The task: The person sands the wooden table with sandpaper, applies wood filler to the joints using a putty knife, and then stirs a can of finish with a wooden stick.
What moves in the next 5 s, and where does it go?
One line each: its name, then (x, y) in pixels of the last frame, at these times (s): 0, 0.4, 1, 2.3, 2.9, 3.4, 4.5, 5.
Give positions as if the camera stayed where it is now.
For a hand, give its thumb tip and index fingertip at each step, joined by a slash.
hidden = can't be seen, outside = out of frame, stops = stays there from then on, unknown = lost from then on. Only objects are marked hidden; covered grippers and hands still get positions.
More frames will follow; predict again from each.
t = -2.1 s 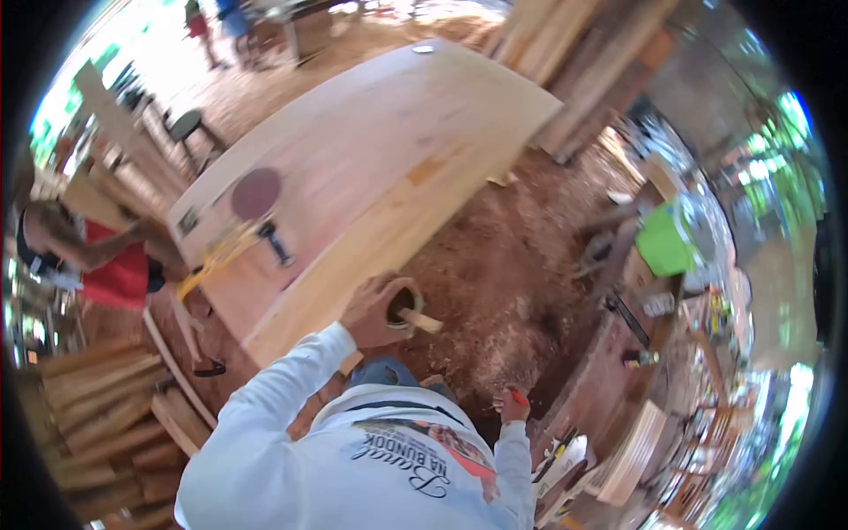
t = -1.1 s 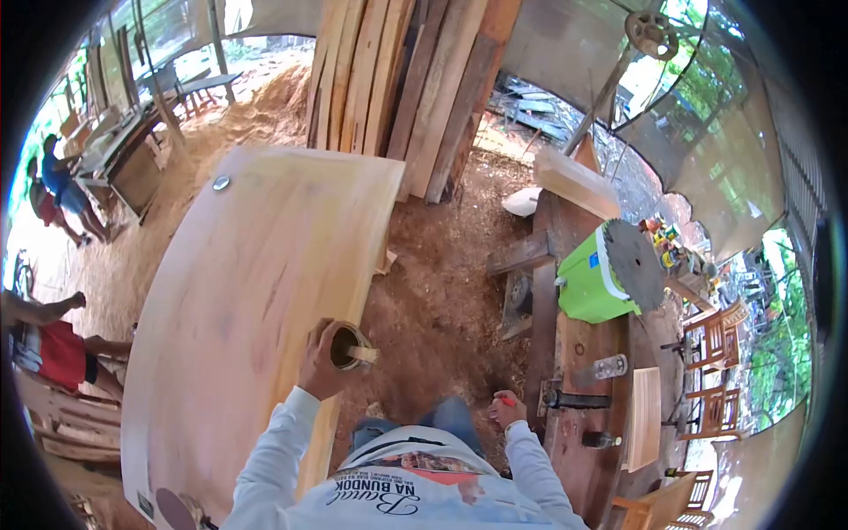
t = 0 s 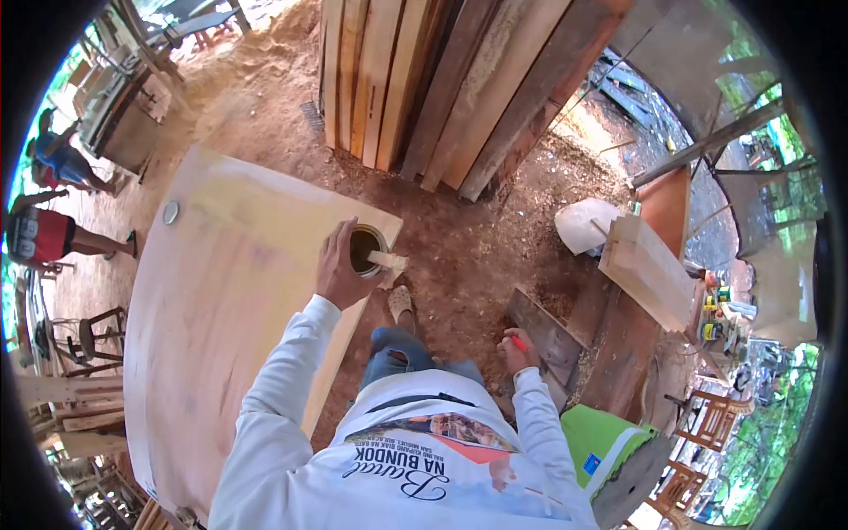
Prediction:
yellow tin can: (366, 250) (369, 228) (356, 265) (361, 249) (359, 258) (363, 258) hidden (363, 264)
wooden stirring stick: (386, 260) (391, 238) (378, 294) (381, 275) (383, 284) (390, 282) hidden (391, 290)
red pencil: (518, 343) (519, 317) (504, 299) (489, 299) (488, 290) (426, 217) (421, 217) (425, 237)
left hand: (380, 271)/(353, 216) (389, 253)/(338, 209) (387, 277)/(359, 251) (391, 258)/(370, 242) (387, 269)/(364, 246) (386, 264)/(366, 245) unknown
right hand: (504, 337)/(504, 332) (506, 317)/(505, 313) (491, 294)/(489, 294) (478, 295)/(475, 294) (475, 285)/(471, 285) (411, 211)/(412, 208) (406, 214)/(406, 210) (412, 232)/(412, 226)

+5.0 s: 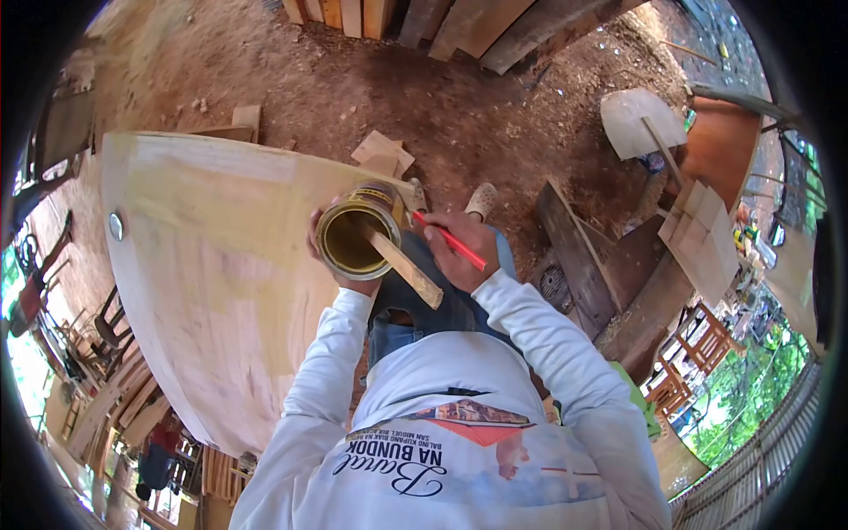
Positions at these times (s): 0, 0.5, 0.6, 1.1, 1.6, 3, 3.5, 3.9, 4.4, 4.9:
yellow tin can: (360, 232) (356, 231) (357, 231) (353, 229) (353, 229) (359, 229) (379, 253) (350, 345) (381, 447) (349, 475)
wooden stirring stick: (403, 265) (397, 263) (395, 263) (391, 265) (392, 264) (397, 259) (406, 258) (375, 344) (391, 436) (345, 470)
red pencil: (452, 241) (448, 262) (454, 248) (447, 265) (451, 256) (530, 252) (571, 287) (565, 272) (597, 189) (465, 236)
left hand: (389, 236)/(361, 210) (391, 239)/(360, 211) (392, 240)/(362, 211) (391, 241)/(359, 209) (395, 239)/(361, 208) (389, 271)/(330, 222) (397, 274)/(384, 213) (375, 353)/(319, 330) (406, 439)/(359, 449) (362, 467)/(333, 480)
right hand: (431, 231)/(429, 218) (427, 243)/(429, 231) (431, 238)/(434, 224) (426, 250)/(429, 237) (430, 243)/(434, 231) (514, 238)/(511, 237) (568, 282)/(563, 282) (558, 285)/(558, 279) (587, 209)/(591, 203) (475, 253)/(474, 244)

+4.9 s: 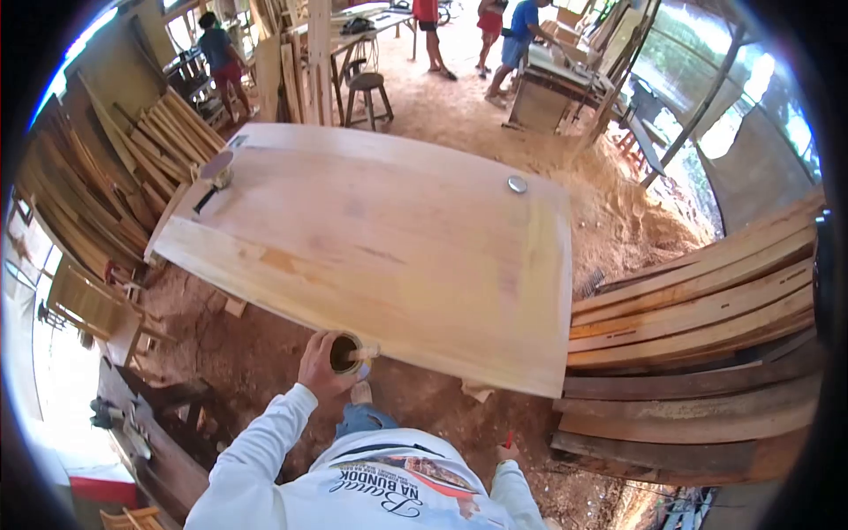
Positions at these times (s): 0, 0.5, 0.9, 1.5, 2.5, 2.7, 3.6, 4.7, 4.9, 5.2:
yellow tin can: (347, 355) (331, 269) (340, 274) (341, 271) (340, 270) (295, 306) (169, 482) (180, 491) stops
wooden stirring stick: (362, 354) (344, 264) (345, 267) (343, 270) (355, 270) (300, 303) hidden (161, 503) stops
red pencil: (509, 439) (477, 359) (530, 254) hidden (466, 237) (419, 277) (230, 340) (134, 465) (139, 486) (142, 491)
round metal can lid: (517, 184) (517, 184) (517, 184) (518, 187) (457, 223) (411, 261) (238, 340) (150, 466) (153, 488) (155, 489)
left hand: (358, 372)/(342, 334) (339, 281)/(328, 244) (347, 281)/(334, 246) (351, 270)/(332, 247) (347, 282)/(330, 255) (304, 312)/(276, 294) (171, 473)/(160, 488) (157, 499)/(162, 503) stops
right hand: (499, 447)/(502, 446) (482, 367)/(481, 365) (529, 266)/(529, 266) (519, 193)/(533, 188) (457, 225)/(462, 235) (412, 263)/(418, 271) (246, 349)/(247, 335) (160, 465)/(149, 462) (164, 486)/(151, 483) (164, 487)/(154, 486)

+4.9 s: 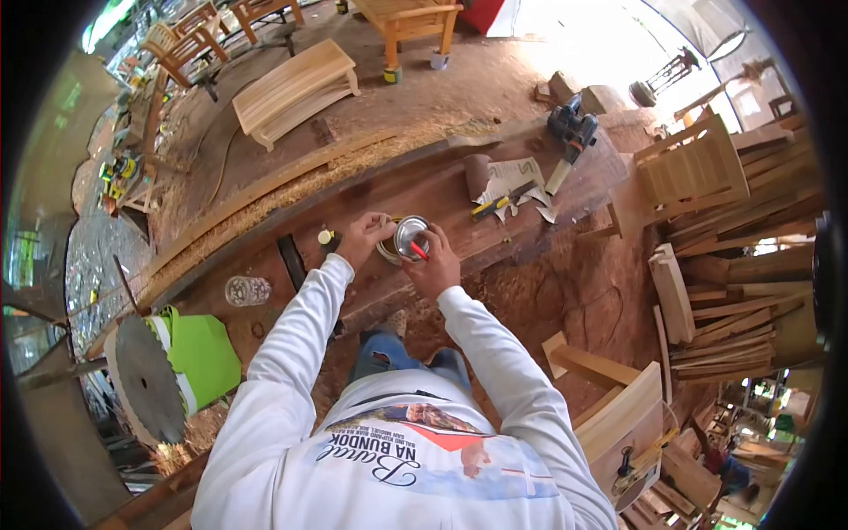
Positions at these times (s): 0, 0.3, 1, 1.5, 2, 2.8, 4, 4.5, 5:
wooden stirring stick: (388, 221) (388, 223) (396, 242) (398, 237) (396, 233) (395, 240) (407, 267) (392, 256) (365, 240)
red pencil: (417, 249) (410, 239) (451, 248) (437, 248) (429, 245) (475, 263) (475, 239) (475, 239) (466, 225)
round metal can lid: (412, 237) (411, 231) (446, 241) (432, 243) (427, 240) (451, 250) stops
left hand: (392, 225)/(389, 219) (389, 231)/(385, 220) (401, 239)/(403, 228) (408, 237)/(411, 227) (401, 240)/(406, 226) (383, 254)/(391, 237) (382, 316)/(408, 299) (392, 273)/(395, 272) (373, 265)/(370, 259)
right hand: (405, 261)/(424, 230) (405, 254)/(420, 224) (433, 258)/(456, 236) (422, 262)/(436, 237) (418, 261)/(431, 236) (464, 267)/(472, 264) (408, 278)/(401, 276) (410, 294)/(408, 284) (464, 242)/(469, 239)

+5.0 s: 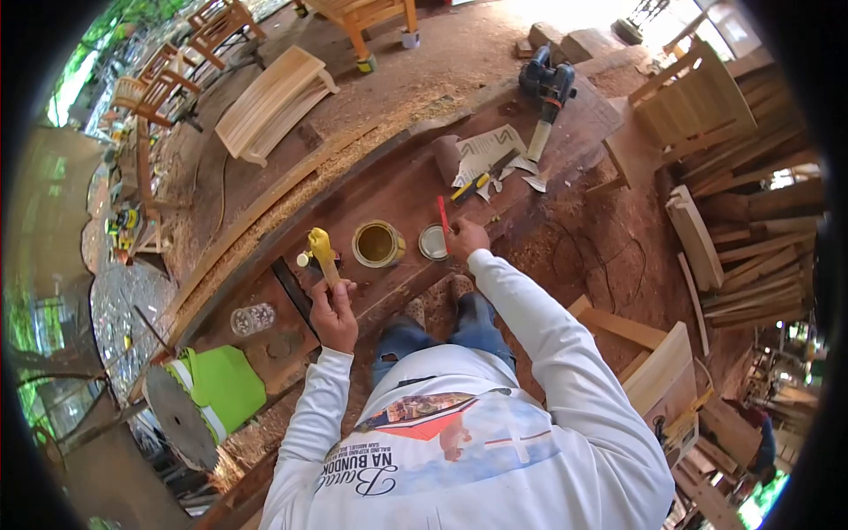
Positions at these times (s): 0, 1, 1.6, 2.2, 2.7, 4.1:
wooden stirring stick: (327, 262) (310, 267) (294, 281) (282, 291) (290, 287) (700, 344)
red pencil: (444, 215) (484, 211) stops
round metal can lid: (435, 242) (435, 242) (391, 229) (355, 245) hidden hidden
left hand: (339, 285)/(338, 280) (324, 293)/(307, 281) (305, 305)/(293, 302) (289, 315)/(280, 311) (294, 318)/(285, 311) (689, 350)/(693, 346)
right hand: (447, 232)/(453, 227) (457, 243)/(451, 216) (397, 252)/(391, 214) (342, 242)/(335, 203) (344, 224)/(341, 196) (621, 381)/(619, 378)

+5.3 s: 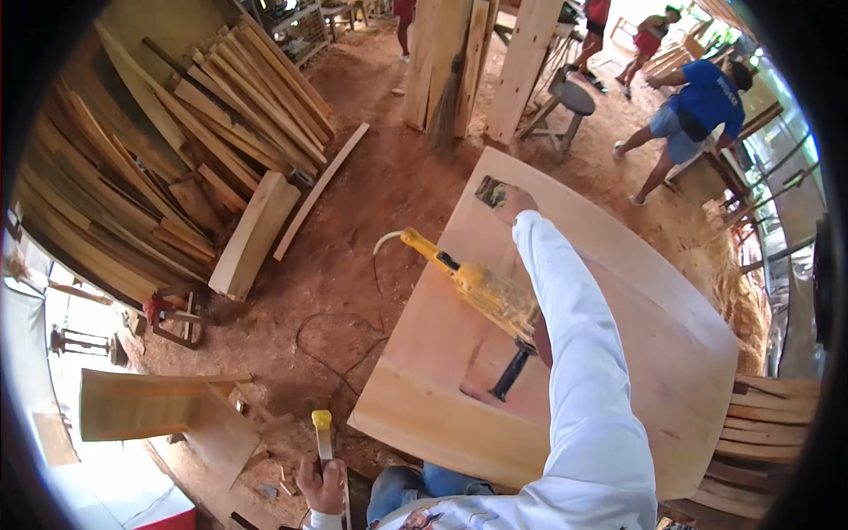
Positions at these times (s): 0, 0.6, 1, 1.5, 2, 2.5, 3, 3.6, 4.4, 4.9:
wooden stirring stick: (325, 444) (333, 422) (311, 436) (269, 505) outside outside outside outside outside hidden
stained flat putty scraper: (493, 192) (491, 198) (504, 194) (357, 450) outside outside outside outside outside hidden
left hand: (332, 464)/(328, 456) (338, 443)/(332, 434) (322, 461)/(317, 452) (287, 529)/(280, 520) outside outside outside outside outside unknown
right hand: (496, 208)/(502, 188) (486, 200)/(498, 181) (514, 184)/(513, 178) (402, 416)/(382, 382) outside outside outside outside outside unknown

